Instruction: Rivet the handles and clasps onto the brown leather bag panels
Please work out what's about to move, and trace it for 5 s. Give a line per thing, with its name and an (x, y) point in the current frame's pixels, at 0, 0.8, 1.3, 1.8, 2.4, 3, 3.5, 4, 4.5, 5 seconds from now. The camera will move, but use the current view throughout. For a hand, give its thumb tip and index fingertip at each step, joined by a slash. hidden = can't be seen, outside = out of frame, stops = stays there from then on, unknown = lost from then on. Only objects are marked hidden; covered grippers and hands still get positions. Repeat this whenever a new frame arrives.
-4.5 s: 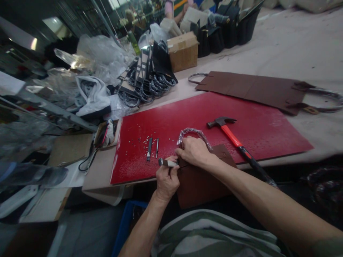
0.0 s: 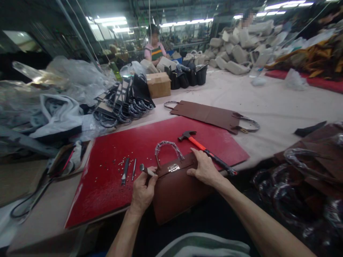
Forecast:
brown leather bag panel with wrapped handle and clasp: (180, 186) hidden hidden (185, 188) (177, 190) (177, 191) (175, 192) (172, 190) stops
silver two-pronged punch: (149, 171) hidden hidden (170, 160) (163, 161) (165, 164) (168, 172) (171, 174) (179, 189) (182, 185)

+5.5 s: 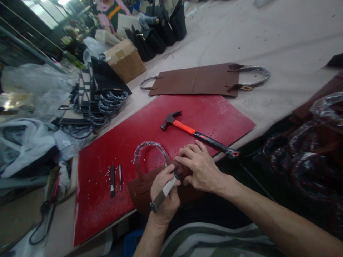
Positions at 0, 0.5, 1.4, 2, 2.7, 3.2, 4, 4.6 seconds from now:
claw hammer with orange and black handle: (196, 133) (196, 133) (196, 133) (195, 133) (192, 122) (195, 127) (198, 132) (202, 136)
silver two-pronged punch: (164, 192) (163, 181) (161, 162) (164, 161) (168, 155) (169, 154) (167, 155) (104, 157)
left hand: (175, 180)/(175, 176) (173, 175)/(174, 171) (168, 162)/(169, 158) (170, 163)/(172, 158) (172, 160)/(175, 157) (173, 161)/(175, 157) (172, 161)/(174, 158) (120, 161)/(124, 163)
right hand: (184, 178)/(176, 161) (183, 179)/(176, 159) (182, 178)/(182, 183) (206, 143)/(211, 139) (187, 130)/(198, 145) unknown

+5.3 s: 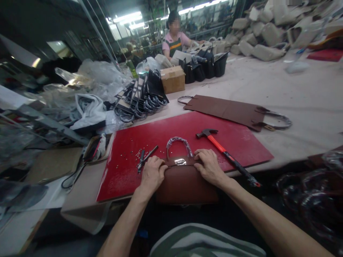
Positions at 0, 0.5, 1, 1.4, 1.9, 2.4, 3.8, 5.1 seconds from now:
brown leather bag panel with wrapped handle and clasp: (185, 182) (183, 180) (184, 183) (183, 180) (182, 179) stops
black flat chisel punch: (140, 161) (140, 161) (140, 161) (140, 161) (140, 161) (140, 161) (138, 158) (169, 174)
left hand: (164, 165)/(165, 165) (161, 161)/(161, 167) (171, 174)/(167, 162) (178, 188)/(172, 166) (178, 186)/(174, 167) (154, 163)/(156, 158) (141, 158)/(137, 162) (174, 174)/(175, 170)
right hand: (197, 163)/(196, 161) (201, 157)/(198, 155) (197, 162)/(190, 155) (190, 186)/(187, 162) (186, 183)/(185, 163) (185, 178)/(183, 162) (185, 182)/(183, 163) (183, 185)/(182, 163)

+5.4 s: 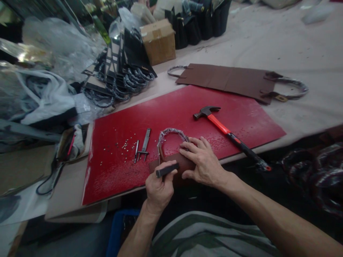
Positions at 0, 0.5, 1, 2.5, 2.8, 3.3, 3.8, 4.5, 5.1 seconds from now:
brown leather bag panel with wrapped handle and clasp: (177, 170) (177, 169) (180, 171) (185, 176) (185, 176) (181, 172) (177, 167) stops
claw hammer with orange and black handle: (229, 133) (229, 133) (229, 133) hidden (237, 148) (227, 139) stops
black flat chisel punch: (167, 170) (169, 167) (172, 165) (173, 164) (172, 165) (173, 169) (173, 173) (173, 169) (176, 164)
left hand: (173, 169)/(174, 163) (173, 167)/(175, 162) (175, 166)/(178, 162) (176, 165)/(179, 162) (176, 165)/(178, 161) (176, 167)/(179, 163) (176, 172)/(179, 169) (176, 169)/(178, 166) (179, 165)/(182, 160)

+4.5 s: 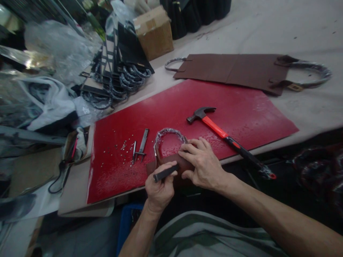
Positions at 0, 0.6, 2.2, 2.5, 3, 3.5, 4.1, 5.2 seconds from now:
brown leather bag panel with wrapped handle and clasp: (174, 170) (174, 171) (181, 176) (181, 176) (179, 176) (175, 173) (174, 171) (177, 172)
claw hammer with orange and black handle: (227, 138) (227, 138) hidden (248, 156) (219, 135) stops
black flat chisel punch: (166, 173) (169, 168) (173, 165) (172, 166) (173, 168) (115, 162) hidden (112, 165)
thin silver hole punch: (134, 152) (134, 152) (134, 152) (134, 152) (134, 152) (134, 152) (133, 147) (164, 161)
left hand: (172, 171)/(173, 168) (174, 167)/(177, 163) (178, 165)/(179, 160) (177, 165)/(180, 160) (177, 166)/(180, 162) (126, 163)/(125, 160) (130, 149)/(130, 150) (166, 160)/(163, 158)

